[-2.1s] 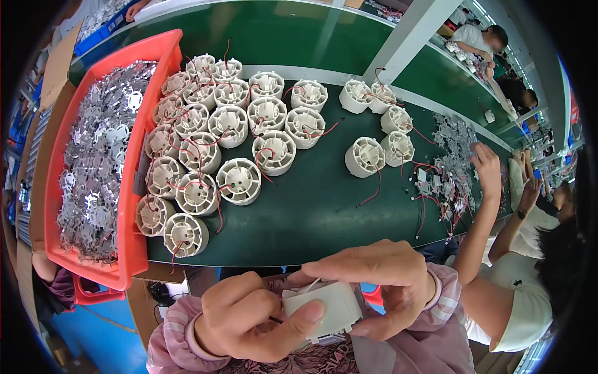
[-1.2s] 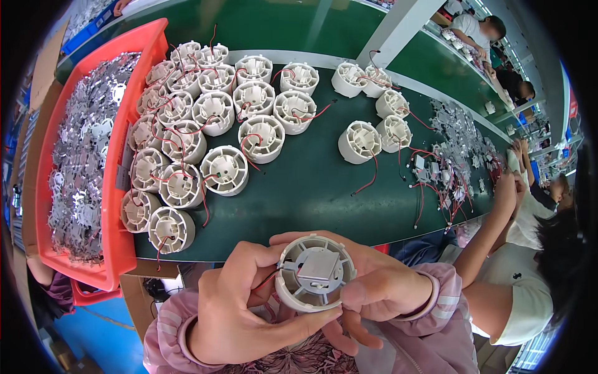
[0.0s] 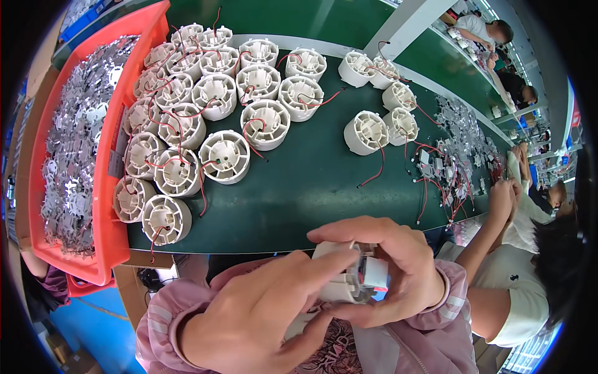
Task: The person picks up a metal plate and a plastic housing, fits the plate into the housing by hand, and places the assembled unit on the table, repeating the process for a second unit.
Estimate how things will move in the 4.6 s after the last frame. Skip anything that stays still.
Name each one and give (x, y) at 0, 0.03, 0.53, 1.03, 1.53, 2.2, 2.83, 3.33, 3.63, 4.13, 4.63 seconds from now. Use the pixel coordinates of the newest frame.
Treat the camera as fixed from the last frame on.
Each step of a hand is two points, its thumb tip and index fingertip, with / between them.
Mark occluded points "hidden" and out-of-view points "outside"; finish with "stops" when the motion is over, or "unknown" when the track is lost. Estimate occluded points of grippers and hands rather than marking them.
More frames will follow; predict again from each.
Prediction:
white plastic housing with plate fitted: (346, 273) (348, 273) (422, 195) (330, 22) (410, 46) stops
white round plastic housing: (365, 133) (365, 133) (365, 133) (365, 133) (357, 150) (333, 218) (332, 201) stops
metal plate with wired battery: hidden hidden hidden hidden hidden hidden hidden (454, 162) (413, 193) (358, 256) (352, 247)
left hand: (333, 311)/(325, 253) (332, 317)/(327, 259) (321, 244)/(318, 212) (312, 232)/(324, 211) (316, 226)/(306, 180) (300, 230)/(302, 223) (292, 225)/(304, 202) (299, 243)/(318, 216) (320, 265)/(348, 238) (331, 267)/(336, 258) (337, 264)/(352, 243)
right hand: (328, 311)/(325, 227) (328, 312)/(325, 230) (394, 245)/(414, 142) (324, 24)/(327, 11) (381, 182)/(351, 144) (311, 237)/(326, 174) (415, 169)/(423, 152) (415, 182)/(424, 166) (410, 194)/(429, 189) (350, 290)/(383, 238) (346, 268)/(371, 214)

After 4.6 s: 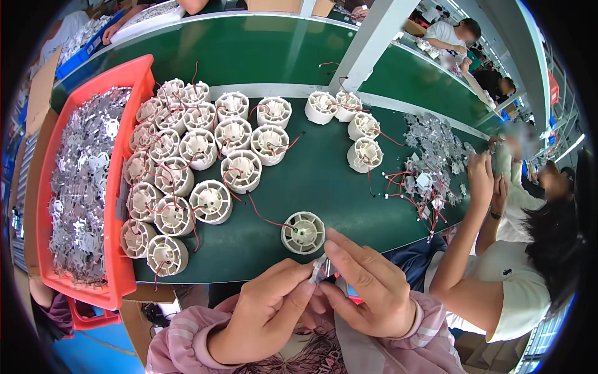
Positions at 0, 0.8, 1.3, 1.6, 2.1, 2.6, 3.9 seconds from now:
white round plastic housing: (303, 233) (303, 233) (303, 233) (309, 242) (312, 252) (318, 250) (319, 246)
metal plate with wired battery: (321, 269) (319, 282) (318, 236) (318, 245) (319, 253) stops
left hand: (310, 285)/(322, 266) (295, 286)/(307, 279) (281, 245)/(286, 209) (309, 270)/(301, 222) (320, 279)/(297, 234) (324, 273)/(299, 226) (322, 263)/(302, 222)
right hand: (321, 288)/(330, 241) (325, 307)/(319, 261) (320, 258)/(320, 219) (321, 266)/(313, 226) (331, 274)/(315, 237) (332, 273)/(316, 235) (321, 252)/(312, 220)

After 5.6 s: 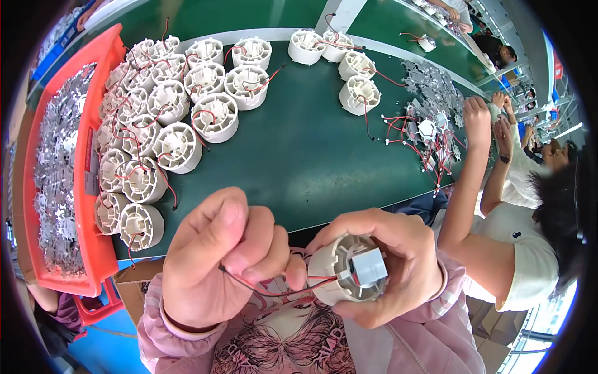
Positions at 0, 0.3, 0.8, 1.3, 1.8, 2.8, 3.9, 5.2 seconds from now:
white round plastic housing: (348, 269) (346, 261) (328, 252) (323, 255) (307, 240) (305, 19) stops
white round plastic housing: (215, 117) (215, 117) (215, 117) (215, 117) (215, 117) (215, 117) (277, 185) (296, 171)
metal plate with wired battery: (366, 266) (366, 261) (327, 253) (322, 256) (320, 246) (293, 8) (293, 8) hidden
left hand: (206, 219)/(229, 246) (248, 291)/(269, 266) (280, 258)/(315, 223) (270, 239)/(306, 208) (280, 254)/(269, 200) (268, 220)/(271, 193) (262, 210)/(257, 197) (240, 212)/(246, 183)
right hand: (335, 314)/(320, 241) (335, 307)/(325, 229) (335, 273)/(281, 176) (337, 272)/(267, 195) (302, 277)/(262, 198) (325, 68)/(304, 48) (289, 218)/(288, 176) (435, 127)/(438, 111)

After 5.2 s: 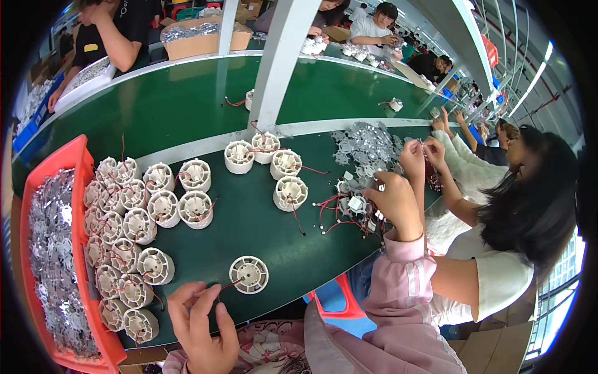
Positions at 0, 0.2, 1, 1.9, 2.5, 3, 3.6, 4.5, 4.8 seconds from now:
white round plastic housing: (249, 274) (249, 274) (249, 274) (249, 274) (264, 283) (273, 284) (285, 283) (283, 272) (281, 275)
metal plate with wired battery: (378, 187) (379, 184) (269, 336) (246, 275) (247, 277) (248, 279) (249, 285) (252, 270) (250, 277)
left hand: (215, 309)/(214, 290) (223, 309)/(225, 290) (271, 346)/(281, 340) (255, 303)/(234, 270) (273, 303)/(244, 264) (275, 304)/(245, 265) (276, 302)/(248, 264) (255, 293)/(238, 259) unknown
right hand: (377, 190)/(377, 174) (371, 192)/(376, 180) (289, 351)/(267, 314) (273, 289)/(251, 261) (278, 296)/(255, 269) (277, 299)/(255, 272) (271, 279)/(251, 253) (262, 271)/(253, 257) (262, 267)/(250, 259)

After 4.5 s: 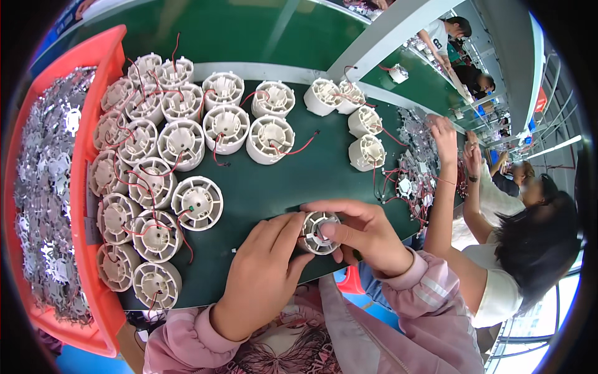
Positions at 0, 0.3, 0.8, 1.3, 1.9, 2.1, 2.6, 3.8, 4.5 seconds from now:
white round plastic housing: (320, 233) (321, 241) (320, 236) (288, 18) (381, 68) stops
white round plastic housing: (322, 96) (322, 96) (322, 96) (322, 96) (324, 142) (322, 169) (313, 258) (310, 242) (310, 242)
metal plate with wired battery: (324, 230) (324, 238) (322, 235) (294, 10) (302, 35) stops
right hand: (323, 231)/(309, 212) (329, 227)/(308, 214) (315, 241)/(303, 216) (279, 26)/(286, 10) (344, 153)/(319, 127) (334, 245)/(308, 233) (312, 276)/(312, 253) (389, 173)/(387, 165) (427, 163)/(422, 148)

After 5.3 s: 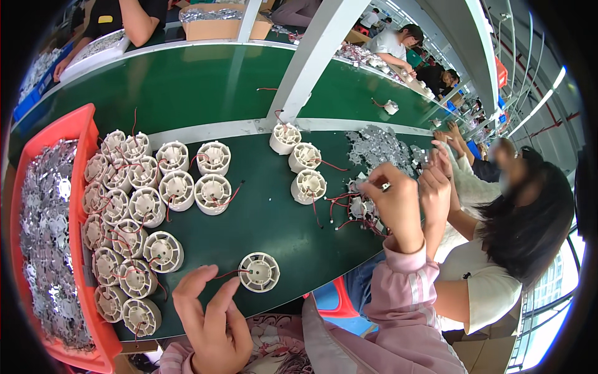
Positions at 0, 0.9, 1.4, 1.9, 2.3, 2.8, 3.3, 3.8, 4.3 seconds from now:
white round plastic housing: (259, 272) (259, 272) (266, 276) (271, 276) (274, 277) (271, 280) (295, 315) (320, 344) (316, 331)
metal plate with wired battery: (384, 187) (285, 315) (274, 278) (277, 277) (272, 290) (277, 287) (310, 308) (334, 338) (326, 329)
left hand: (225, 307)/(230, 283) (273, 331)/(272, 314) (270, 303)/(254, 257) (276, 299)/(256, 256) (277, 301)/(257, 258) (273, 302)/(256, 265) (248, 327)/(238, 331) (194, 293)/(210, 338) (223, 313)/(252, 327)
right hand: (363, 189)/(372, 182) (289, 327)/(267, 305) (283, 294)/(265, 263) (289, 290)/(274, 261) (274, 283)/(263, 259) (278, 284)/(264, 259) (300, 336)/(270, 290) (324, 373)/(291, 332) (316, 368)/(292, 325)

